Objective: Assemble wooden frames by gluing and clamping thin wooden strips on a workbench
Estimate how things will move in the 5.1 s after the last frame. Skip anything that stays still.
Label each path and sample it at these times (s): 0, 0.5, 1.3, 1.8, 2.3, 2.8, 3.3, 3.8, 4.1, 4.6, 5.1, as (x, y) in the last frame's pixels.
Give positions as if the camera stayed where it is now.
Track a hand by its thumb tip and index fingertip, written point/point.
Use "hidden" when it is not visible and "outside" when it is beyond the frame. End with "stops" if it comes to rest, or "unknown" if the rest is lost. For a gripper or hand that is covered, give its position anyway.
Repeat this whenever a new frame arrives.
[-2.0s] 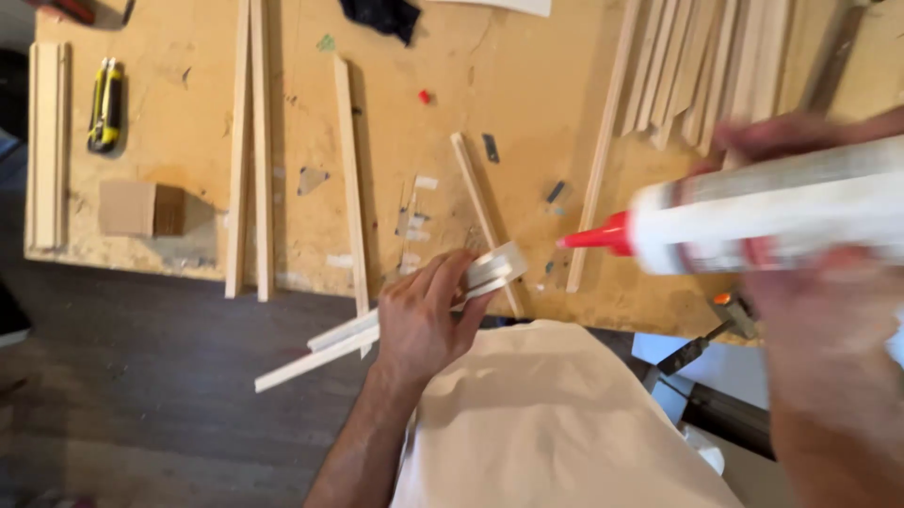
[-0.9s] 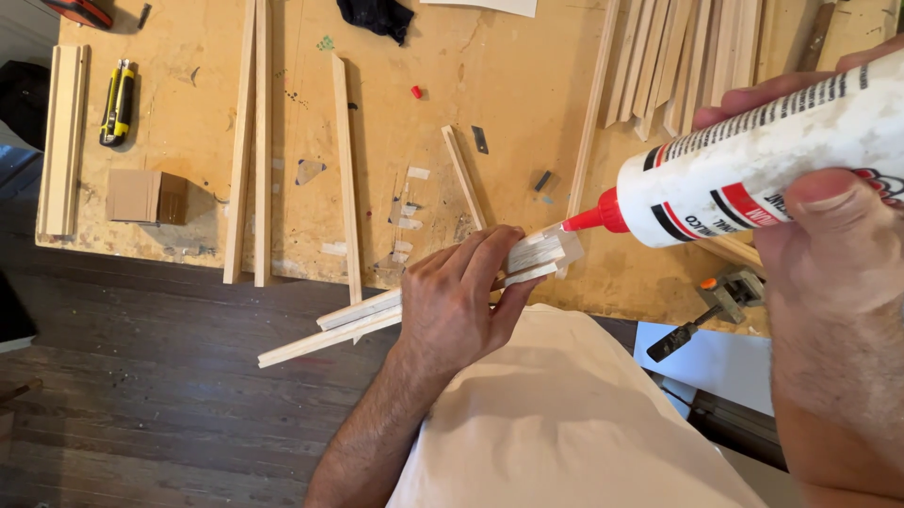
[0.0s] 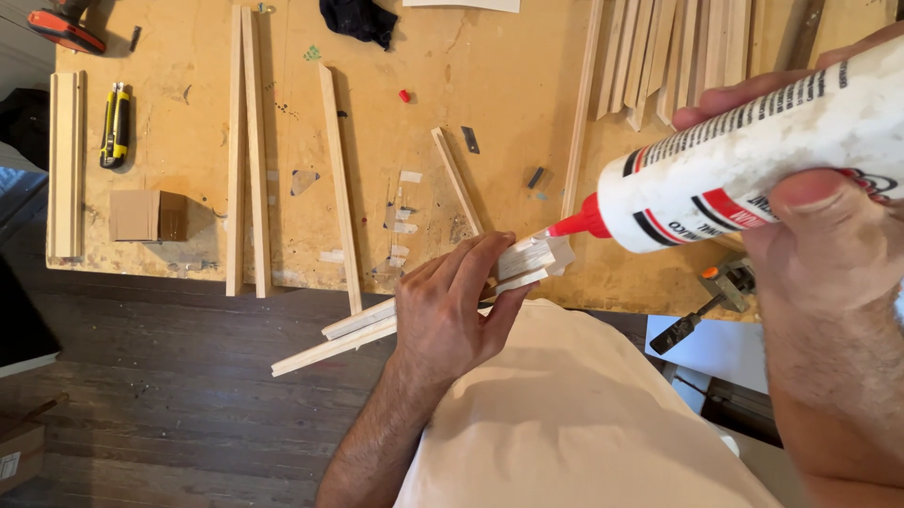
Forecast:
white glue bottle with red nozzle: (749, 158) (747, 142) (732, 135) (732, 132) (728, 125) (723, 125) (722, 150) (716, 160) (712, 160) (707, 130) (687, 128)
short mitered wooden strip: (444, 291) (448, 280) (448, 269) (447, 263) (448, 259) (449, 256) (450, 257) (448, 256) (446, 256) (440, 255) (428, 253)
long mitered wooden strip: (410, 320) (416, 310) (419, 297) (420, 292) (422, 288) (423, 283) (424, 285) (423, 285) (420, 285) (415, 283) (403, 281)
left hand: (527, 278)/(507, 240) (527, 272)/(512, 234) (525, 261)/(509, 224) (522, 256)/(505, 221) (525, 252)/(507, 217) (526, 250)/(506, 215) (527, 250)/(507, 215) (518, 249)/(504, 214) (517, 248)/(502, 216) (509, 245)/(493, 215) (497, 241)/(478, 210)
right hand: (788, 186)/(764, 80) (788, 164)/(736, 91) (816, 156)/(785, 48) (825, 148)/(779, 41) (821, 135)/(803, 22) (819, 150)/(768, 41) (820, 166)/(790, 57) (804, 180)/(785, 70) (819, 182)/(793, 61) (794, 125)/(720, 85) (782, 125)/(748, 37)

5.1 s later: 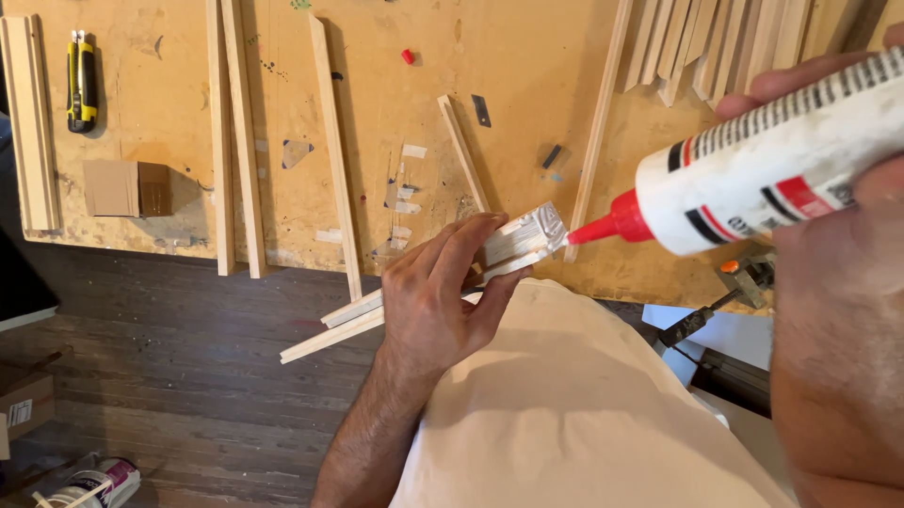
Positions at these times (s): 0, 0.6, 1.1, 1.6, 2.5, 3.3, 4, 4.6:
white glue bottle with red nozzle: (770, 158) (646, 139) (547, 18) (557, 42) stops
short mitered wooden strip: (441, 272) (414, 272) (390, 292) (360, 264) (360, 249) (459, 215) (416, 184) (411, 234)
long mitered wooden strip: (412, 303) (393, 306) (381, 314) (340, 300) (339, 283) (462, 238) (440, 260) (470, 214)
short grooved wooden strip: (475, 183) (475, 183) (475, 183) (471, 176) (528, 112) (558, 131) stops
left hand: (520, 261)/(499, 225) (487, 259)/(465, 219) (444, 286)/(419, 251) (424, 258)/(398, 225) (426, 245)/(411, 212) (480, 195)/(453, 194) (441, 151)/(421, 151) (452, 179)/(439, 171)
right hand: (900, 171)/(863, 39) (683, 91)/(652, 114) (563, 23)/(530, 16) (471, 250)/(504, 225) (587, 156)/(600, 131) (730, 313)/(731, 309) (726, 330)/(731, 320) (642, 324)/(644, 315)

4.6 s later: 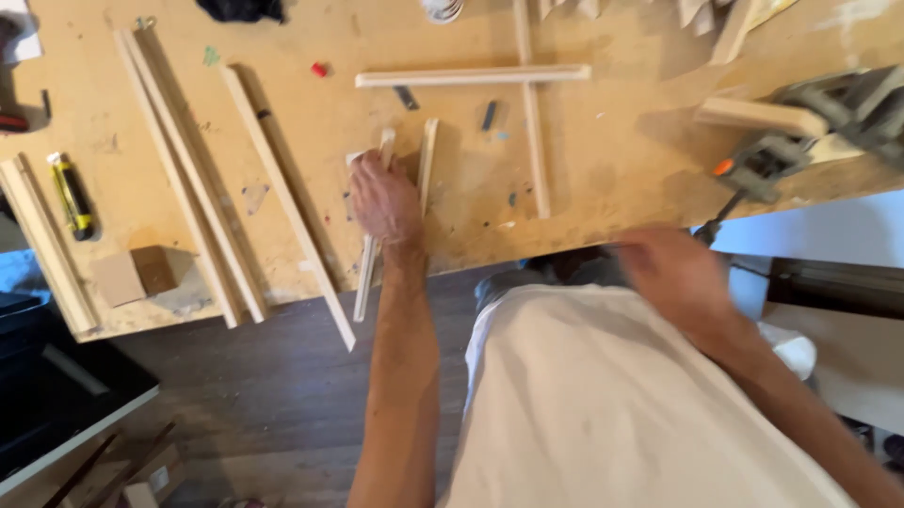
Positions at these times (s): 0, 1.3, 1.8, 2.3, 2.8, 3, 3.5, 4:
short mitered wooden strip: (373, 229) (352, 398) (323, 331) (339, 345) (366, 367) (360, 362) (368, 380) (367, 395)
long mitered wooden strip: (425, 190) (374, 237) (362, 219) stops
medium mitered wooden strip: (288, 207) (288, 207) (288, 207) (298, 205) (301, 216) (299, 206) (300, 224) (290, 224)
left hand: (397, 162)/(378, 158) (356, 329)/(322, 341) (334, 291)/(332, 299) (356, 323)/(349, 321) (381, 336)/(370, 335) (374, 335)/(363, 335) (373, 336)/(366, 336) (346, 332)/(346, 332)
right hand: (624, 248)/(623, 238) (350, 186)/(325, 174) (457, 235)/(440, 222) (488, 263)/(481, 253) (513, 284)/(510, 274) (515, 287)/(510, 278) (525, 280)/(521, 270) (543, 262)/(538, 253)

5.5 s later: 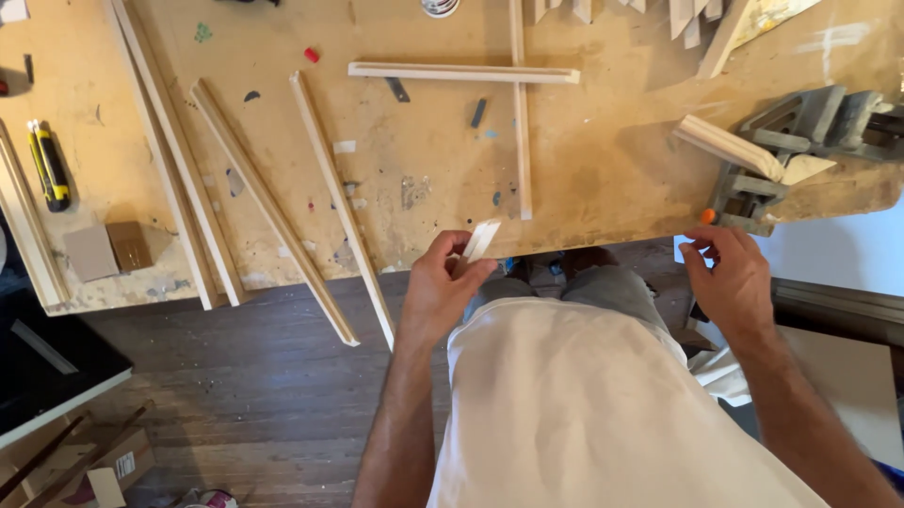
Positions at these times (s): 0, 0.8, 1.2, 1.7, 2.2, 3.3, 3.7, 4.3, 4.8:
short mitered wooden strip: (469, 254) (472, 229) (472, 201) (539, 168) (635, 199) (496, 200) (507, 198) stops
short grooved wooden strip: (465, 72) (465, 72) (466, 53) (483, 64) (491, 62) (491, 62) (491, 62) (492, 76) (503, 71)
long thin wooden strip: (520, 99) (519, 46) (514, 24) outside stops
small dark razor blade: (398, 90) (398, 90) (398, 90) (398, 90) (398, 90) (398, 90) (398, 90) (530, 171) (656, 249)
left hand: (492, 263)/(480, 251) (522, 173)/(520, 147) (511, 143)/(514, 119) (546, 180)/(545, 155) (705, 210)/(725, 161) (559, 187)/(547, 171) (410, 88)/(389, 99) (404, 164)/(399, 174) (690, 226)/(708, 212)
right hand: (689, 248)/(690, 236) (600, 87)/(602, 64) (553, 56)/(543, 35) (565, 73)/(575, 43) (729, 258)/(791, 234) (760, 234)/(771, 225) (750, 246)/(754, 242) (758, 255)/(760, 244) (708, 248)/(724, 211)

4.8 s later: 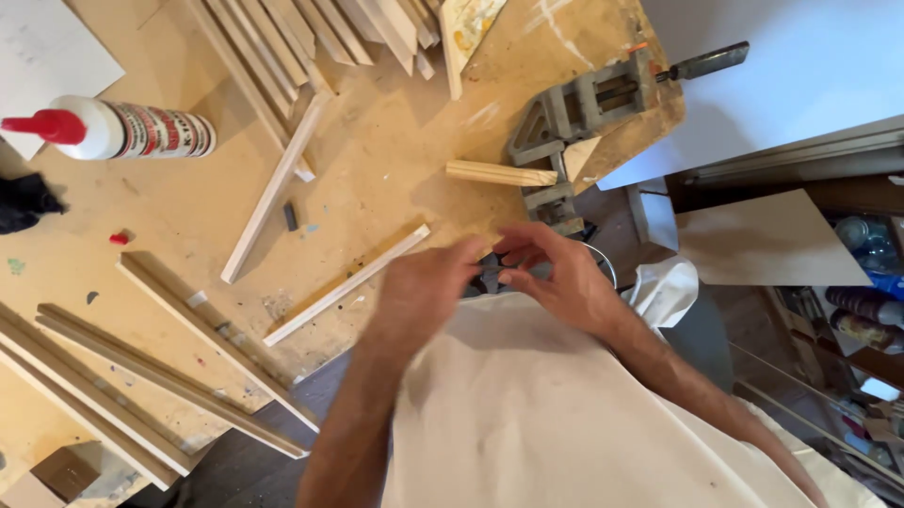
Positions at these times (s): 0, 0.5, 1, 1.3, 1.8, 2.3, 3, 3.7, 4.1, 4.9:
small dark razor blade: (487, 271) (610, 173) (596, 150) (602, 153) (601, 173) (595, 164) (609, 140) (604, 163) hidden hidden
left hand: (477, 263)/(486, 243) (497, 188)/(505, 181) (533, 213)/(538, 176) (533, 204)/(541, 171) stops
right hand: (500, 277)/(503, 232) (614, 182)/(628, 160) (596, 152)/(601, 142) (594, 156)/(600, 146) (583, 163)/(584, 161) (579, 155)/(581, 155) (607, 146)/(614, 130) (594, 154)/(592, 144) (579, 166)/(587, 168) (583, 161)/(593, 172)

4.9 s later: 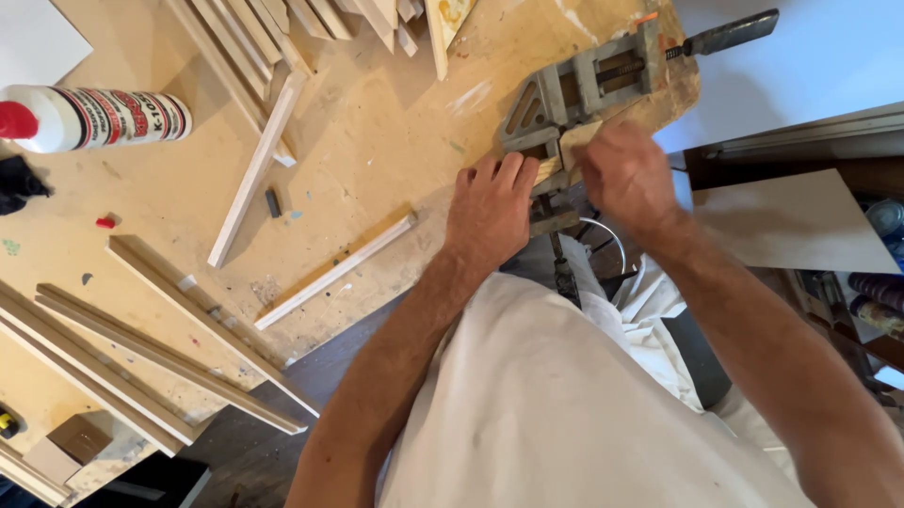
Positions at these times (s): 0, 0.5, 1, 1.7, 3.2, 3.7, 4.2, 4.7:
short mitered wooden strip: (336, 272) (336, 272) (329, 279) (437, 199) (498, 168) stops
medium mitered wooden strip: (169, 358) (169, 358) (169, 358) (169, 358) (169, 358) (115, 383) (455, 169) (648, 74)
small dark razor blade: hidden hidden (464, 165) (353, 191) stops
left hand: (527, 201)/(530, 167) (526, 196)/(527, 171) (387, 268)/(367, 239) (460, 200)/(470, 175) (213, 394)/(213, 401) (200, 422)/(199, 432) (449, 305)/(428, 259) (527, 34)/outside
right hand: (581, 154)/(592, 166) (576, 156)/(588, 163) (456, 170)/(452, 162) (595, 204)/(587, 243) (651, 183)/(640, 221) (621, 203)/(599, 247) (460, 341)/(463, 281) (623, 124)/(636, 77)

